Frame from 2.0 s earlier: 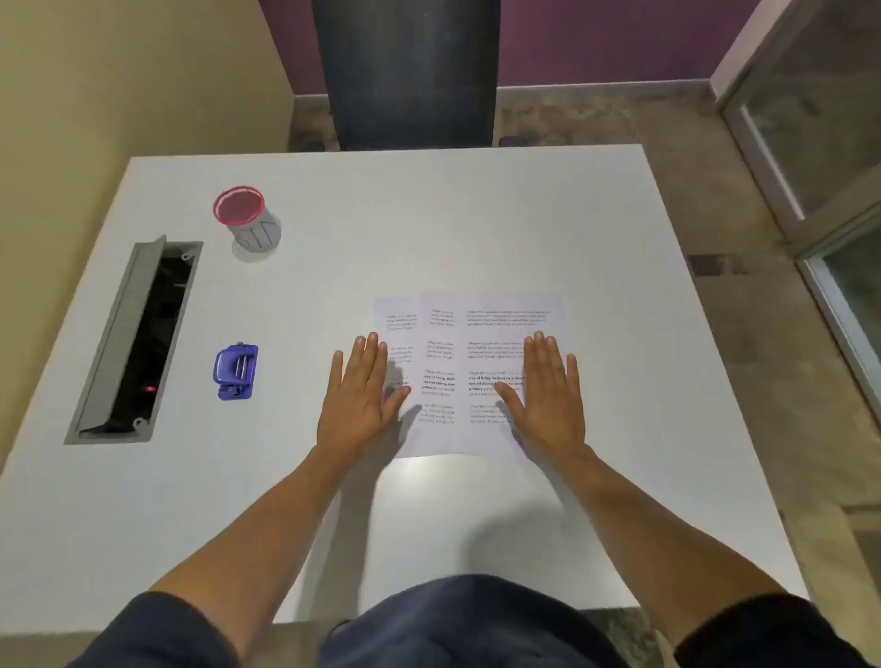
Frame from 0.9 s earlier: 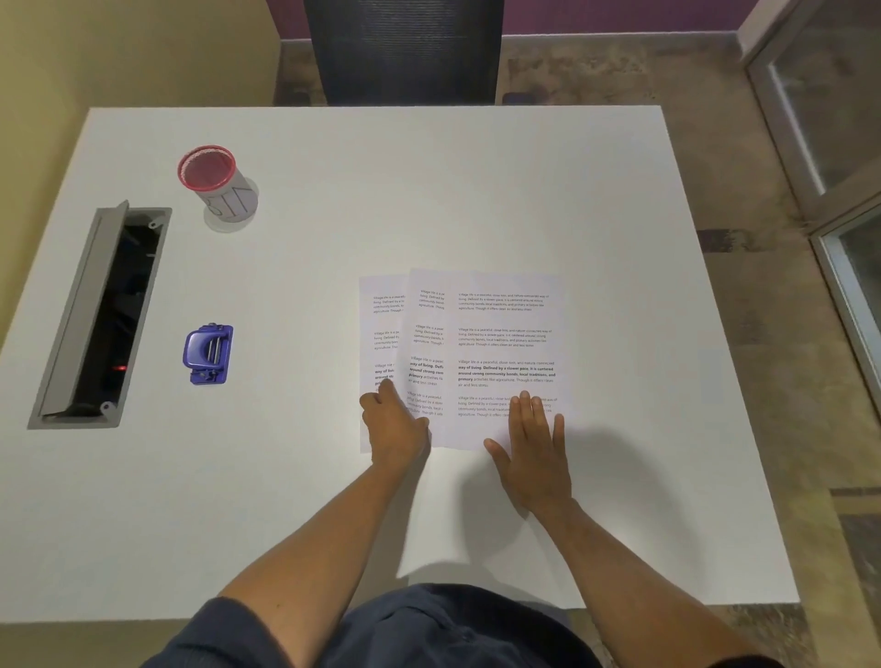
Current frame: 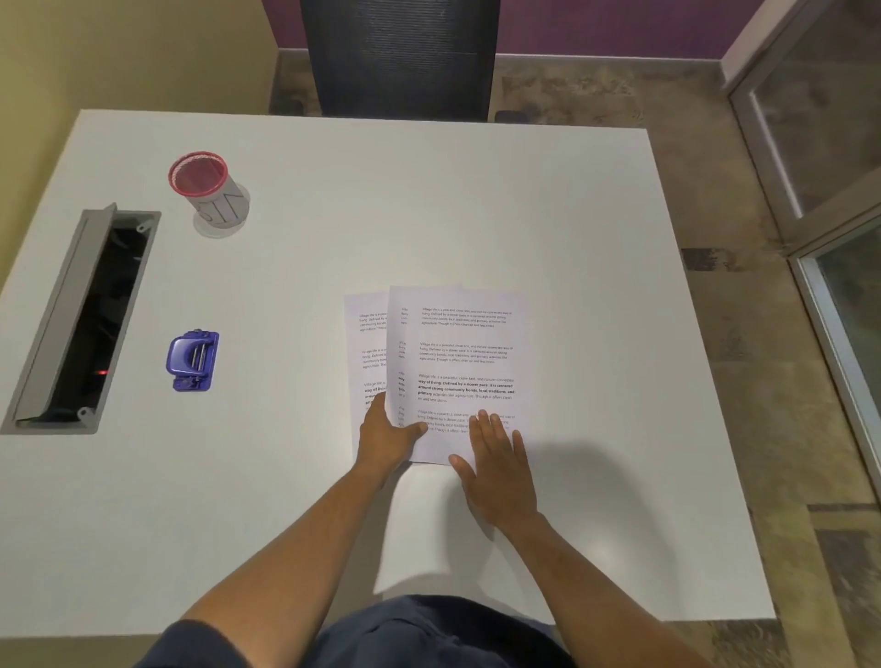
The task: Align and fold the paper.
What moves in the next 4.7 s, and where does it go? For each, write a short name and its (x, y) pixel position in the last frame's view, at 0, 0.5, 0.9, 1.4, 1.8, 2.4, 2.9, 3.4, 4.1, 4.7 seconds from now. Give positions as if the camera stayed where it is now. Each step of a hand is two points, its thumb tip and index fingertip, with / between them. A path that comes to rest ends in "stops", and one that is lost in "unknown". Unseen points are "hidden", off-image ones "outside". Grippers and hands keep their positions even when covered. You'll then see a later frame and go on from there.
stack of printed paper sheets: (447, 375) (437, 374) (424, 383) (449, 406) (460, 412) (479, 416) (485, 424) (474, 418) (440, 429) (437, 406)
left hand: (426, 424)/(404, 394) (410, 437)/(396, 394) (418, 449)/(415, 396) (411, 463)/(408, 413) (371, 420)/(353, 424) (398, 421)/(343, 404) (387, 425)/(349, 409) (379, 425)/(385, 404) (388, 418)/(399, 414) (405, 432)/(406, 376)
right hand: (457, 455)/(477, 417) (512, 410)/(506, 410) (506, 413)/(488, 421) (493, 425)/(489, 400) (508, 431)/(508, 405) (530, 444)/(529, 420) (531, 449)/(532, 426) (530, 446)/(529, 423) (485, 445)/(482, 417) (488, 423)/(483, 404)

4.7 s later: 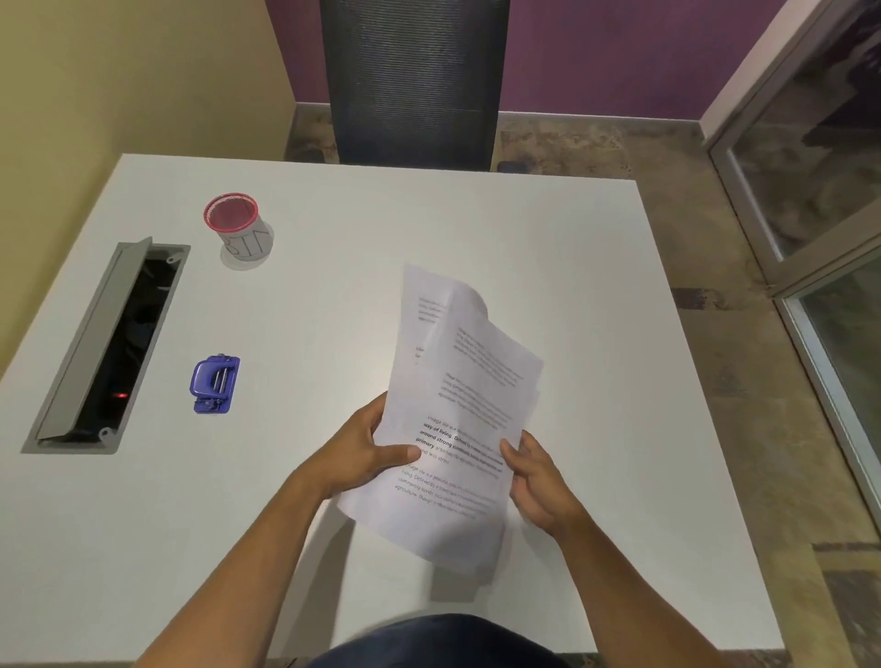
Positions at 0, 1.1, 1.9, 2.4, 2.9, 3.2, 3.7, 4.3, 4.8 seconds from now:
stack of printed paper sheets: (452, 427) (446, 342) (459, 369) (461, 372) (452, 349) (446, 359) (450, 424) (456, 353) (453, 356)
left hand: (424, 448)/(424, 397) (400, 370)/(381, 336) (410, 373)/(394, 345) (413, 383)/(397, 354) (416, 375)/(397, 346) (423, 389)/(406, 355) (343, 389)/(354, 384) (370, 360)/(356, 336) (377, 373)/(375, 365)
right hand: (498, 445)/(492, 428) (520, 371)/(526, 342) (506, 386)/(509, 363) (505, 396)/(517, 361) (515, 425)/(552, 396) (512, 422)/(520, 391) (532, 432)/(527, 405) (543, 367)/(553, 340) (532, 380)/(531, 371)

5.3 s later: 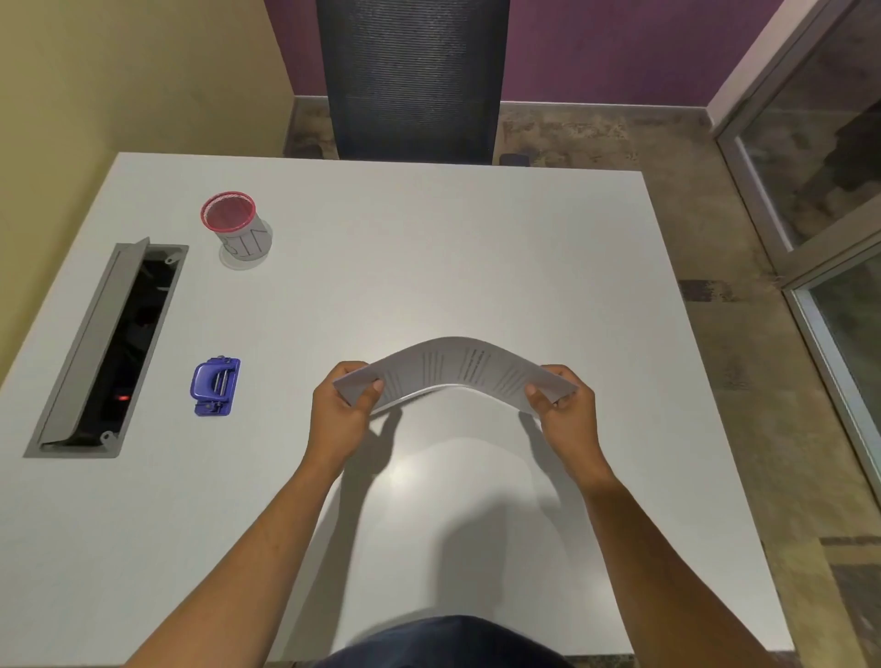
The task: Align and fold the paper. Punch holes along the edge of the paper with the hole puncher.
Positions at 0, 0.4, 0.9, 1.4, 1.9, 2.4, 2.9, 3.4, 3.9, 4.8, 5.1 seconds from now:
stack of printed paper sheets: (454, 362) (452, 382) (473, 374) (467, 361) (458, 372) (452, 335) (458, 354) (463, 367) (459, 384) (465, 384) (464, 403)
left hand: (379, 383)/(376, 373) (374, 384)/(352, 355) (434, 368)/(451, 361) (418, 362)/(415, 344) (407, 375)/(400, 359) (410, 355)/(403, 331) (391, 373)/(375, 344) (376, 376)/(367, 354) (373, 393)/(370, 386) (395, 423)/(390, 403) (360, 422)/(358, 415)
right hand: (529, 390)/(531, 375) (541, 377)/(539, 362) (530, 352)/(502, 338) (518, 381)/(525, 351) (507, 389)/(508, 362) (530, 417)/(545, 376) (542, 389)/(545, 367) (540, 386)/(544, 368) (533, 396)/(538, 379) (505, 405)/(511, 381) (503, 408)/(503, 388)

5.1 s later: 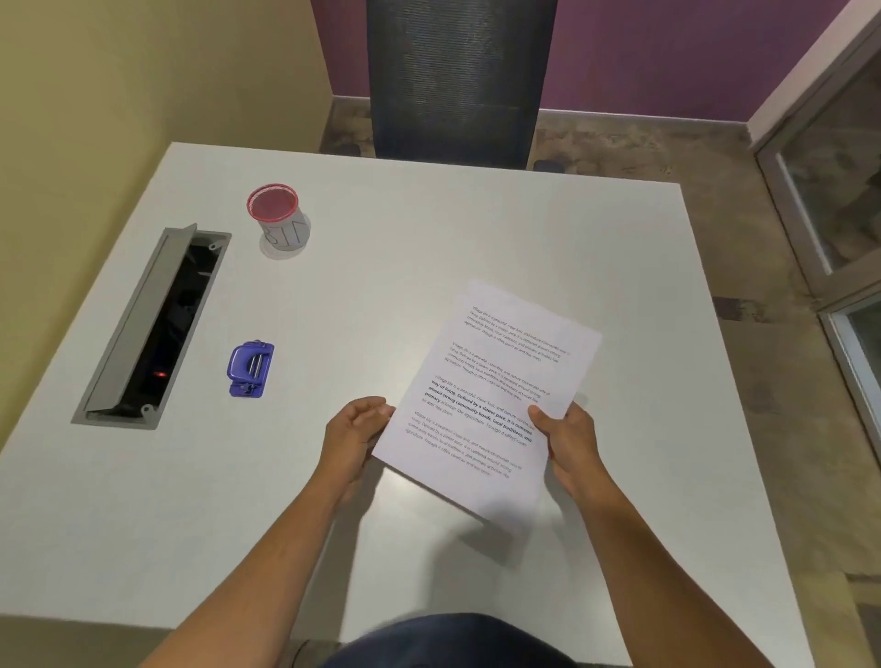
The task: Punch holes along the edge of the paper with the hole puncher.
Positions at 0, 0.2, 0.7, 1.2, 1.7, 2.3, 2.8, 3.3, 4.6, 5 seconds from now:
stack of printed paper sheets: (490, 402) (483, 411) (442, 412) (436, 406) (489, 414) (528, 413) (531, 408) (521, 405) (505, 402) (507, 402)
blue hole puncher: (251, 369) (251, 369) (243, 366) (258, 357) (371, 370) (447, 381) stops
left hand: (389, 413)/(387, 406) (347, 402)/(351, 399) (238, 363)/(223, 364) (261, 359)/(255, 369) (369, 372)/(365, 382) (440, 384)/(437, 392) (442, 384)/(437, 390) (441, 385)/(436, 385) (432, 348)/(428, 356) (430, 352)/(429, 340)
right hand: (529, 410)/(530, 390) (520, 415)/(519, 396) (475, 408)/(473, 393) (471, 402)/(469, 389) (524, 409)/(524, 397) (561, 408)/(558, 399) (564, 404)/(563, 392) (554, 401)/(552, 389) (539, 392)/(538, 379) (540, 392)/(541, 378)

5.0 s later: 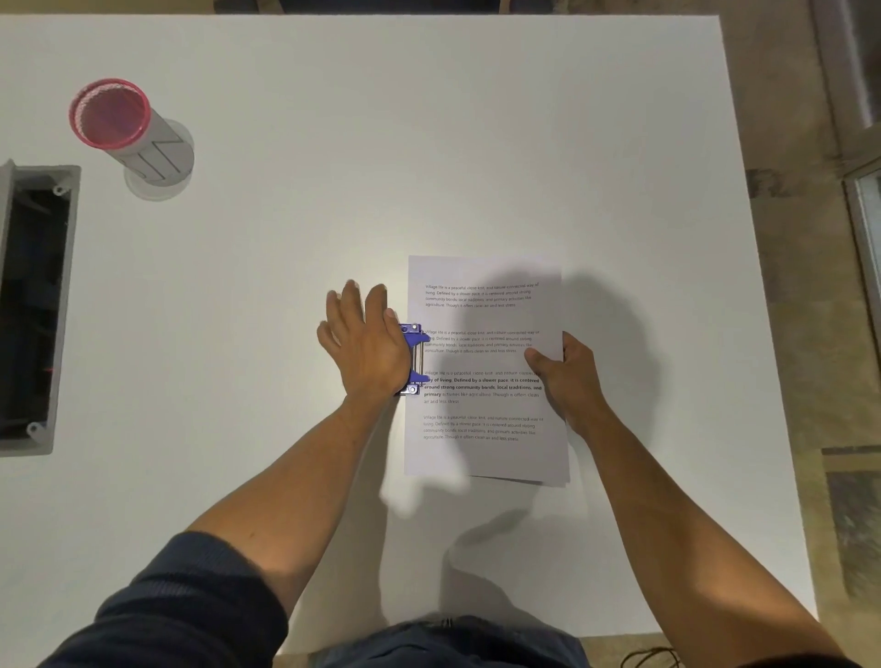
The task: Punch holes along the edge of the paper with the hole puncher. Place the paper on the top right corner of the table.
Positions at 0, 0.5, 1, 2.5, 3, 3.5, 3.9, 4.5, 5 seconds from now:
stack of printed paper sheets: (486, 366) (486, 365) (486, 367) (513, 388) (513, 403) (555, 393) (636, 327) (678, 184) (671, 114)
blue hole puncher: (409, 358) (409, 359) (408, 359) (376, 368) stops
left hand: (382, 316)/(380, 296) (376, 316)/(365, 281) (379, 309)/(371, 286) (373, 358)/(368, 345) (434, 373)/(426, 354) (483, 375)/(484, 364) (568, 309)/(572, 297) (612, 167)/(610, 171) (619, 93)/(618, 86)
right hand: (527, 350)/(528, 332) (526, 351)/(527, 334) (526, 352)/(527, 333) (558, 378)/(558, 360) (561, 391)/(559, 368) (617, 421)/(620, 398) (694, 349)/(698, 330) (725, 199)/(734, 177) (726, 122)/(738, 107)

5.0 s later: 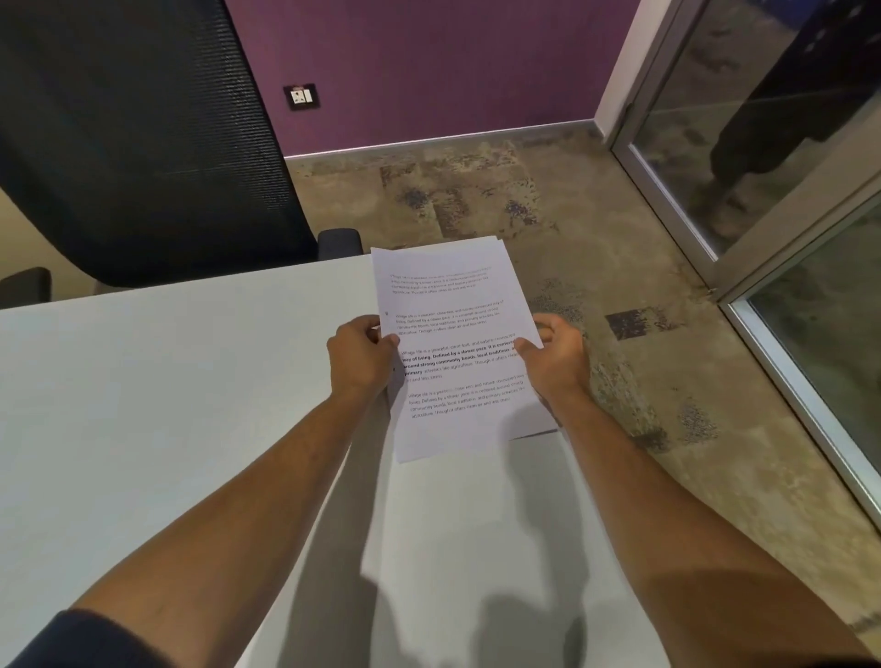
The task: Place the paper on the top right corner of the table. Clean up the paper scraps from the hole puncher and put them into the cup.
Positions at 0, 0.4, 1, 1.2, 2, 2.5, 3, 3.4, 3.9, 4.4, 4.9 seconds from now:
left hand: (391, 333)/(393, 324) (389, 329)/(377, 315) (350, 398)/(348, 392) (304, 479)/(309, 467) outside outside outside outside outside outside outside
right hand: (521, 341)/(530, 324) (514, 336)/(526, 319) (487, 405)/(500, 386) (440, 492)/(458, 467) outside outside outside outside outside outside outside

